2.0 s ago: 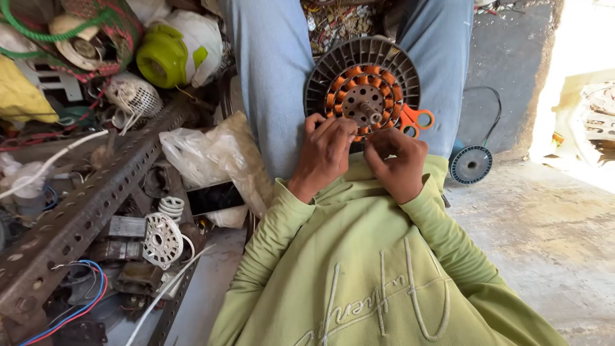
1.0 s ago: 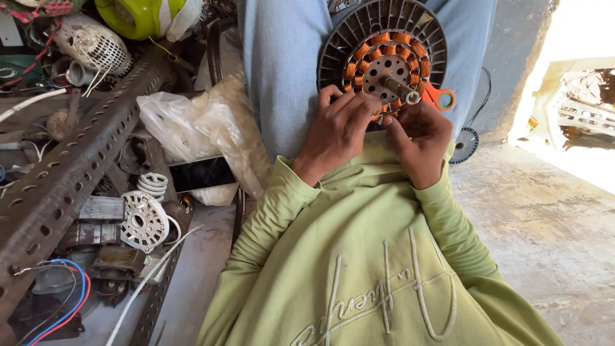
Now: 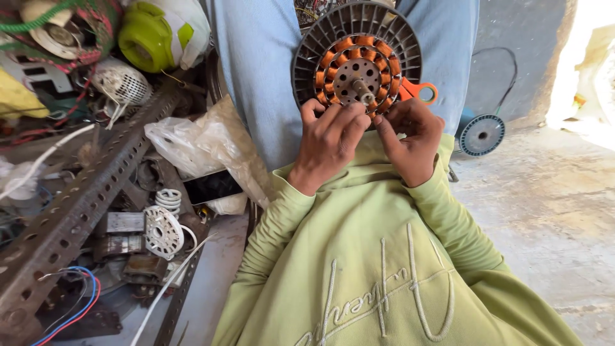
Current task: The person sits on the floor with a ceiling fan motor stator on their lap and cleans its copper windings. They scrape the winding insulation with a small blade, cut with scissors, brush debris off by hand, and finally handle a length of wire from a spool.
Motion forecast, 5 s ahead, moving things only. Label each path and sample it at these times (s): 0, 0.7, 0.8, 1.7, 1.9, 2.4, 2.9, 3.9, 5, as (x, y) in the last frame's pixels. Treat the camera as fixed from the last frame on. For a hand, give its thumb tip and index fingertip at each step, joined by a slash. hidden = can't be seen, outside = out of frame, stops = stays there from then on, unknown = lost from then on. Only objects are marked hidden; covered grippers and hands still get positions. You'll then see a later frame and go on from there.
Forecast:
fan motor stator with copper windings: (357, 79) (356, 79) (357, 78) (372, 86) (370, 89) (345, 103) (342, 105) (367, 127) (364, 133)
left hand: (356, 119)/(362, 119) (350, 123)/(350, 115) (350, 121)/(349, 113) (383, 103)/(382, 81) (382, 102)/(375, 90) (289, 94)/(311, 82) (303, 119)/(328, 102) (304, 104)/(344, 93) (319, 117)/(341, 103)
right hand: (378, 118)/(390, 120) (384, 114)/(385, 108) (382, 117)/(382, 110) (399, 123)/(411, 104) (396, 120)/(401, 112) (521, 127)/(516, 128) (418, 187)/(422, 180) (419, 142)/(418, 139) (400, 109)/(396, 89)

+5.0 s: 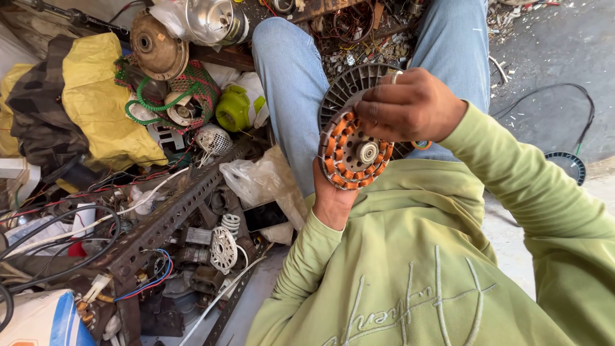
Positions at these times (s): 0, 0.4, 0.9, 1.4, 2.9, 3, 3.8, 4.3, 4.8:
fan motor stator with copper windings: (357, 148) (353, 150) (352, 151) (351, 152) (347, 155) (348, 156) (355, 137) (342, 118) (346, 120)
left hand: (331, 142)/(348, 131) (328, 145)/(344, 132) (324, 144)/(341, 130) (324, 141)/(343, 125) (323, 138)/(347, 125) (323, 134)/(344, 123) (304, 119)/(317, 118) (315, 106)/(331, 99) (313, 106)/(332, 93)
right hand: (365, 122)/(354, 107) (367, 136)/(365, 120) (383, 135)/(387, 119) (379, 135)/(388, 121) (413, 145)/(413, 124) (409, 148)/(409, 130) (457, 36)/(458, 23) unknown

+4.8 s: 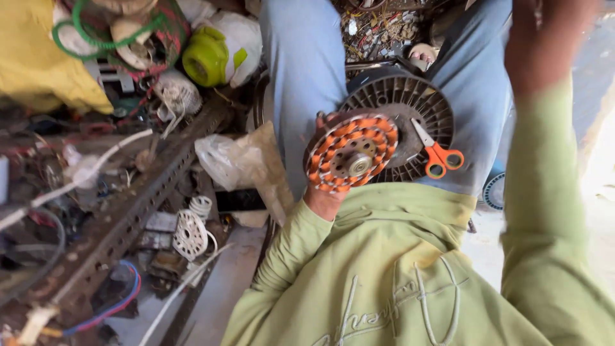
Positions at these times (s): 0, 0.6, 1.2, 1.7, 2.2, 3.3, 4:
fan motor stator with copper windings: (353, 152) (357, 173) (361, 183) (365, 182) (363, 183) (359, 178) (358, 172)
blue-handled screwdriver: hidden (456, 199) (423, 189) (420, 216) (451, 185) (452, 171) (444, 199)
left hand: (319, 125)/(345, 118) (315, 143)/(334, 144) (318, 149)/(335, 156) (313, 152)/(330, 158) (314, 151)/(333, 156) (311, 148)/(328, 154) (310, 144)/(327, 148)

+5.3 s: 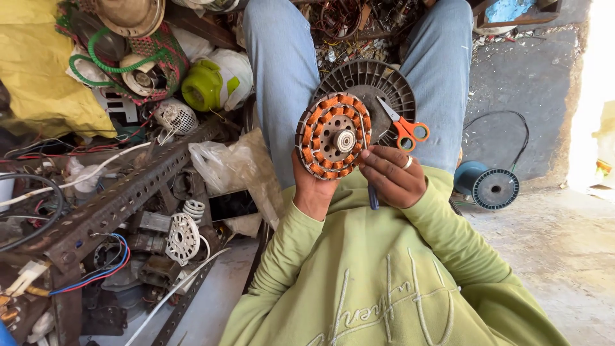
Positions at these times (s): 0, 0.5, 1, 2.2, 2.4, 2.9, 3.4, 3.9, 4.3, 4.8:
fan motor stator with copper windings: (333, 136) (328, 136) (333, 137) (335, 144) (336, 147) (334, 147) (338, 149) (341, 146) (341, 151) (337, 150)
blue-handled screwdriver: (370, 181) (388, 173) (387, 174) (381, 167) (379, 172) (380, 167) (375, 174) (388, 173) (375, 171) (377, 173)
left hand: (310, 134)/(327, 121) (305, 135)/(321, 123) (310, 135)/(328, 122) (312, 137)/(331, 125) (312, 139)/(334, 127) (312, 141)/(333, 129) (314, 141)/(335, 132) (315, 138)/(340, 128) (317, 136)/(339, 126) (316, 133)/(339, 123)
right hand: (369, 165)/(366, 160) (381, 151)/(371, 151) (382, 152)/(370, 152) (377, 152)/(364, 155) (374, 155)/(361, 157) (377, 156)/(363, 156) (367, 157)/(358, 157) (371, 161)/(364, 161) (362, 158)/(353, 161) (356, 165)/(360, 164)

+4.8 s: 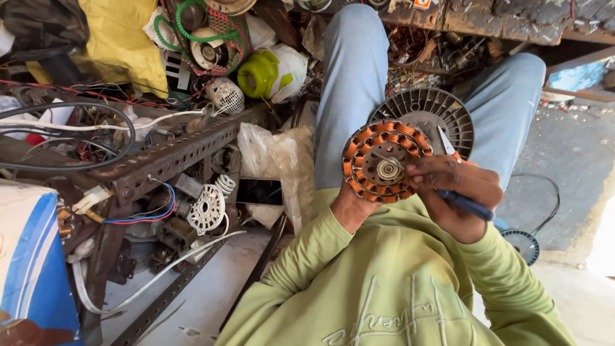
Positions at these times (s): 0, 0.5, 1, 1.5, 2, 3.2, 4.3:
fan motor stator with copper windings: (386, 161) (387, 163) (385, 160) (388, 159) (384, 158) (386, 168) (425, 149)
blue-handled screwdriver: (434, 189) (433, 162) (417, 176) (408, 181) (433, 213) (431, 220) (523, 195)
left hand: (370, 140)/(396, 136) (367, 140)/(396, 135) (364, 138)/(393, 132) (366, 141)/(390, 137) (362, 141)/(389, 134) (364, 149)/(386, 142) (436, 155)/(430, 151)
right hand: (415, 177)/(420, 177) (409, 161)/(413, 156) (394, 171)/(401, 168) (398, 175)/(395, 172) (408, 208)/(416, 204) (409, 216)/(413, 215) (515, 186)/(522, 183)

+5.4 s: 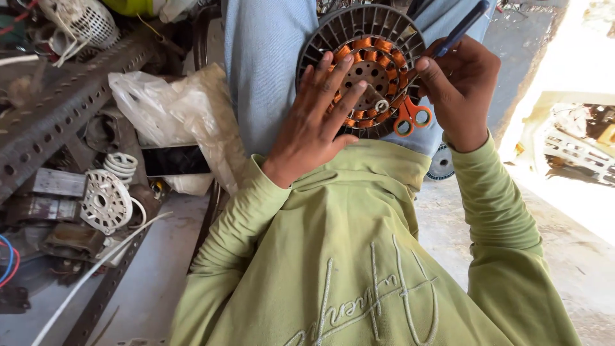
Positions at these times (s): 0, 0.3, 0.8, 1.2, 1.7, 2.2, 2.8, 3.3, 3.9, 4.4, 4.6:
fan motor stator with copper windings: (366, 84) (365, 83) (366, 87) (363, 85) (365, 83) (366, 79) (358, 66) (352, 73) (367, 86) stops
blue-handled screwdriver: (435, 53) (418, 56) (404, 63) (418, 54) (406, 59) (423, 63) (432, 77) (490, 105) (436, 128) (458, 124) (421, 120)
left hand: (361, 143)/(364, 82) (356, 131)/(354, 70) (356, 134)/(349, 70) (355, 132)/(348, 70) (354, 127)/(346, 68) (337, 106)/(343, 68) (337, 97)/(341, 63) (349, 130)/(313, 47) (369, 110)/(385, 84) (367, 105)/(369, 86) (357, 114)/(349, 89)
right hand: (419, 58)/(426, 60) (400, 66)/(411, 68) (385, 77)/(394, 75) (404, 58)/(412, 61) (392, 67)/(400, 65) (411, 66)/(427, 41) (417, 77)/(433, 65) (485, 100)/(492, 91) (426, 124)/(434, 116) (446, 129)/(439, 122) (391, 125)/(405, 124)

